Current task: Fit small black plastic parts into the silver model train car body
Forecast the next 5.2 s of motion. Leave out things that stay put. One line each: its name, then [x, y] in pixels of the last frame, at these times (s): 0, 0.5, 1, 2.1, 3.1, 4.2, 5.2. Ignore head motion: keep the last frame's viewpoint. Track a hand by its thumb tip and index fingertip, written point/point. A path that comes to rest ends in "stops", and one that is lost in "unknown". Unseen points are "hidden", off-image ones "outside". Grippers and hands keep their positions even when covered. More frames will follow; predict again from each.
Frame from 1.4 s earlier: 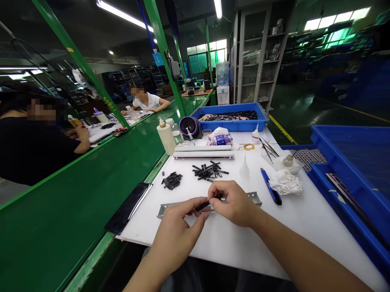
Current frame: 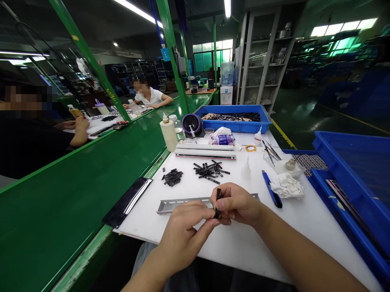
black plastic strip: [218, 203] [213, 190] [214, 205] [220, 175] [217, 193] [210, 202] hidden
left hand: [217, 219]/[226, 222] [213, 203]/[218, 208] [216, 218]/[218, 228] [193, 185]/[191, 188] [213, 199]/[208, 196] [210, 205]/[214, 206] [198, 185]/[197, 185]
right hand: [216, 206]/[218, 210] [210, 196]/[220, 200] [213, 203]/[215, 209] [220, 179]/[222, 181] [220, 188]/[222, 194] [212, 203]/[210, 203] [221, 184]/[218, 190]

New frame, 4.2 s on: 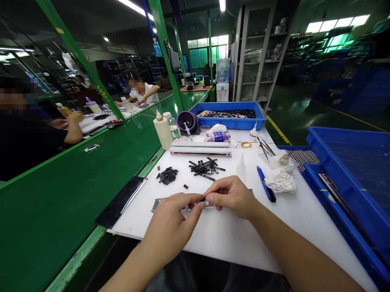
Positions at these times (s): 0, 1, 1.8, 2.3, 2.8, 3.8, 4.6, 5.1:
black plastic strip: hidden hidden hidden hidden [214, 170] [221, 184] [209, 200] [185, 231]
left hand: [204, 203]/[208, 203] [194, 183]/[193, 183] [174, 165]/[169, 167] [199, 165]/[201, 169] [209, 174]/[211, 179] [215, 188]/[221, 192] [212, 195]/[214, 200] unknown
right hand: [206, 200]/[204, 200] [215, 181]/[213, 187] [218, 178]/[213, 183] [221, 175]/[217, 179] [225, 168]/[219, 166] [226, 178]/[225, 180] [216, 185]/[217, 191] [198, 185]/[196, 189]

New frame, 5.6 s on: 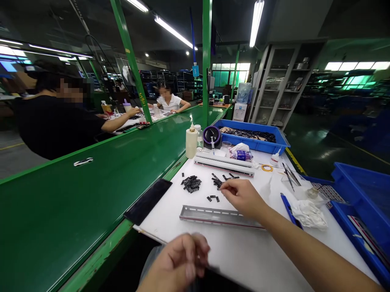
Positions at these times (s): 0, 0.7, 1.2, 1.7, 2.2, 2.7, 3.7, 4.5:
black plastic strip: [210, 268] [223, 214] [242, 231] [234, 194] hidden hidden hidden hidden
left hand: [197, 244]/[190, 252] [223, 218]/[218, 217] [238, 235]/[243, 242] [233, 197]/[230, 203] [200, 183]/[196, 184] [220, 182]/[219, 180] [243, 190]/[239, 194] [251, 191]/[249, 194]
right hand: [225, 194]/[221, 196] [229, 214]/[224, 212] [237, 216]/[238, 223] [238, 188]/[232, 193] [235, 202]/[233, 208] [245, 193]/[243, 201] [253, 182]/[248, 182] [259, 186]/[259, 191]

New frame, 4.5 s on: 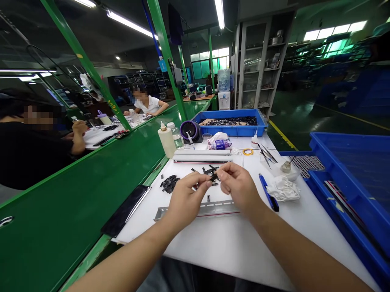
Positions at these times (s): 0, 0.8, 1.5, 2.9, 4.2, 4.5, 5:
black plastic strip: [213, 178] [197, 182] [208, 170] [206, 179] [216, 188] hidden hidden
left hand: [212, 182]/[213, 185] [198, 184]/[200, 180] [204, 170]/[198, 172] [204, 182]/[204, 181] [212, 189]/[216, 193] [186, 174]/[187, 176] [189, 187]/[194, 187]
right hand: [216, 175]/[219, 180] [218, 190]/[218, 197] [216, 172]/[214, 169] [212, 177]/[210, 176] [217, 181]/[217, 184] [223, 176]/[223, 181] [232, 186]/[230, 188]

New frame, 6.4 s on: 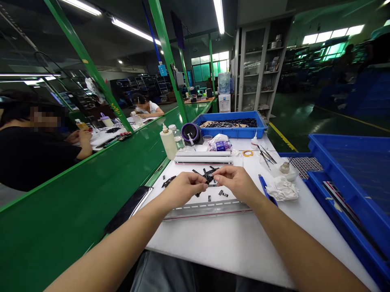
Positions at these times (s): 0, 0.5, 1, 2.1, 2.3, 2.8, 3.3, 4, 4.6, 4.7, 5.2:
black plastic strip: [210, 180] [219, 185] [215, 180] [212, 185] [216, 184] [194, 183] [213, 169] [218, 177] [213, 180] [215, 180] hidden
left hand: [209, 186]/[206, 188] [217, 189]/[216, 191] [217, 181]/[213, 185] [217, 182]/[216, 189] [218, 186]/[214, 191] [197, 175]/[194, 174] [210, 167]/[205, 171] [217, 181]/[213, 181] [213, 182]/[209, 191] [215, 183]/[211, 193] [196, 177]/[194, 180]
right hand: [214, 176]/[213, 177] [221, 179]/[222, 184] [219, 179]/[220, 186] [221, 170]/[223, 176] [225, 171]/[226, 178] [231, 183]/[230, 188] [222, 176]/[219, 165] [230, 176]/[222, 175] [216, 176]/[217, 180] [218, 175]/[220, 180] [229, 174]/[229, 180]

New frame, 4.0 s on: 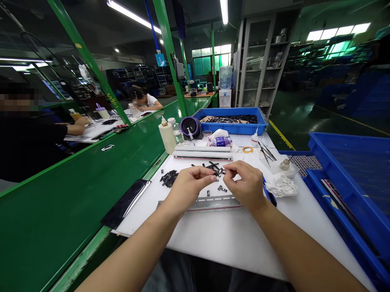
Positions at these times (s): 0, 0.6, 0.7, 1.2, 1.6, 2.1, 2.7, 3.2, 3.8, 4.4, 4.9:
black plastic strip: hidden hidden hidden hidden hidden hidden [217, 173] [219, 173] [205, 174] [211, 170] [216, 175]
left hand: [217, 176]/[213, 176] [213, 177]/[209, 186] [215, 178]/[210, 187] [195, 172]/[193, 175] [198, 177]/[197, 178] [215, 179]/[209, 178] [219, 179]/[213, 181] [220, 179]/[216, 181] [210, 179]/[209, 172] [210, 167]/[204, 170] [214, 179]/[214, 182]
right hand: [230, 171]/[222, 170] [216, 170]/[217, 174] [218, 170]/[220, 175] [230, 170]/[228, 175] [240, 184]/[237, 187] [230, 170]/[227, 174] [222, 170]/[223, 172] [223, 173]/[226, 177] [227, 179]/[228, 184] [216, 173]/[215, 167] [220, 172]/[220, 174]

